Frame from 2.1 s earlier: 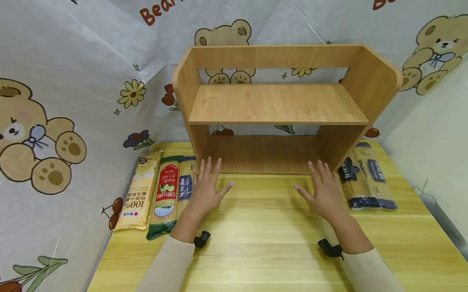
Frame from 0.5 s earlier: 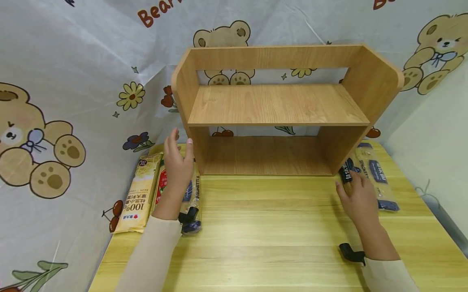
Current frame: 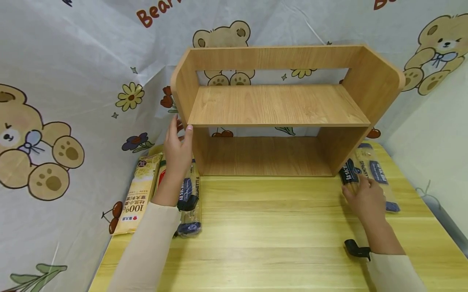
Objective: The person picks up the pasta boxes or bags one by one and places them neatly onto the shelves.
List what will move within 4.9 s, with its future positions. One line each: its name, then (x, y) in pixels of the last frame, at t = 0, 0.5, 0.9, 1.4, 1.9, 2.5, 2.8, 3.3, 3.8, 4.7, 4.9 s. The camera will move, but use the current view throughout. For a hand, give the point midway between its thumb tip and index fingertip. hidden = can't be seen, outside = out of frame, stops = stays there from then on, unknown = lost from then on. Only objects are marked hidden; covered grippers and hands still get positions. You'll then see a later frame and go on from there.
spaghetti bag with dark navy label: (352, 177) (352, 177) (352, 177) (351, 177) (351, 176) (352, 176) (352, 176) (353, 177) (355, 175) (364, 169) (367, 167)
right hand: (354, 182) (355, 185) (354, 186) (353, 188) (354, 181) (355, 181) (355, 181) (356, 181) (360, 181) (370, 177) (372, 176)

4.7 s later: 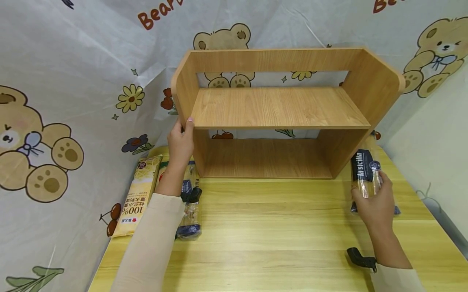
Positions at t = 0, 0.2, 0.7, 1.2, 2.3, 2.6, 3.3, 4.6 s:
spaghetti bag with dark navy label: (364, 171) (367, 169) (375, 163) (383, 158) (409, 142) (412, 140) (385, 139) (364, 137)
right hand: (370, 179) (372, 178) (378, 176) (385, 173) (404, 169) (405, 167) (385, 166) (368, 159)

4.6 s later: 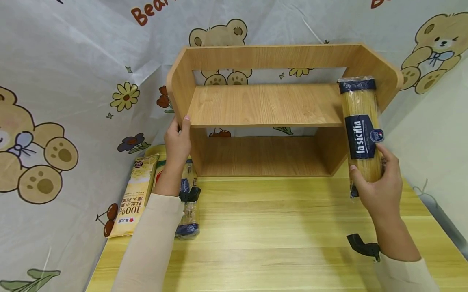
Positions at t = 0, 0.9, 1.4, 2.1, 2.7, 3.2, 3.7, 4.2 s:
spaghetti bag with dark navy label: (362, 135) (361, 124) (359, 118) (353, 111) (349, 112) stops
right hand: (366, 157) (368, 141) (368, 131) (366, 117) (362, 121) (364, 141) (361, 147) (360, 142)

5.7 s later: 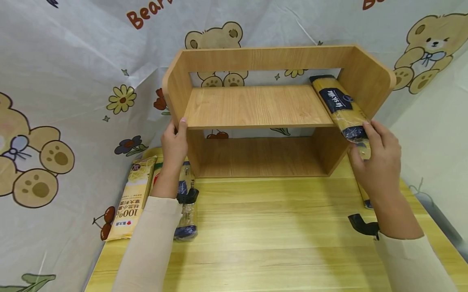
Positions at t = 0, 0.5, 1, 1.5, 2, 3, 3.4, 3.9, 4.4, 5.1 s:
Spaghetti 5 bag with blue label: (363, 154) (363, 154) (363, 154) (363, 154) (363, 154) (364, 173) (363, 174) (361, 173) (362, 173) (368, 176)
right hand: (360, 133) (380, 145) (380, 160) (377, 172) (377, 188) (375, 196) (375, 199) (374, 197) (371, 197) (384, 192)

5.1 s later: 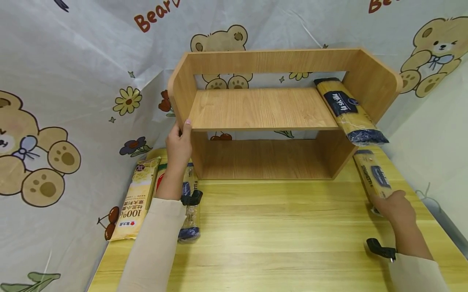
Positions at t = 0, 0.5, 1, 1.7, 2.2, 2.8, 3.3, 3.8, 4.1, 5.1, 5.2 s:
Spaghetti 5 bag with blue label: (375, 180) (376, 181) (376, 181) (380, 176) (384, 172) (391, 168) (399, 161) (407, 152) (412, 145) (428, 132) (427, 131)
right hand: (390, 197) (390, 195) (389, 196) (394, 196) (397, 195) (401, 191) (407, 186) (417, 180) (425, 176) (434, 170) (433, 170)

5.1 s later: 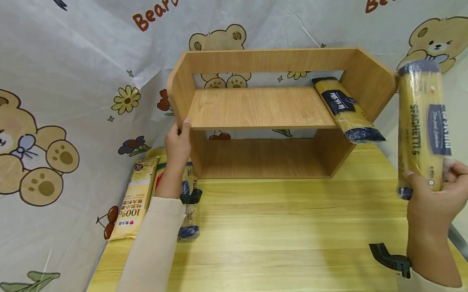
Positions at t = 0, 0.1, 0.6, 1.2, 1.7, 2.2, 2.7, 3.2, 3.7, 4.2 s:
Spaghetti 5 bag with blue label: (423, 130) (423, 129) (401, 127) (362, 127) (338, 129) (325, 132) (324, 131) (321, 126) (317, 118) (317, 113)
right hand: (429, 168) (429, 167) (409, 164) (372, 163) (348, 160) (334, 161) (332, 155) (330, 143) (327, 129) (323, 121)

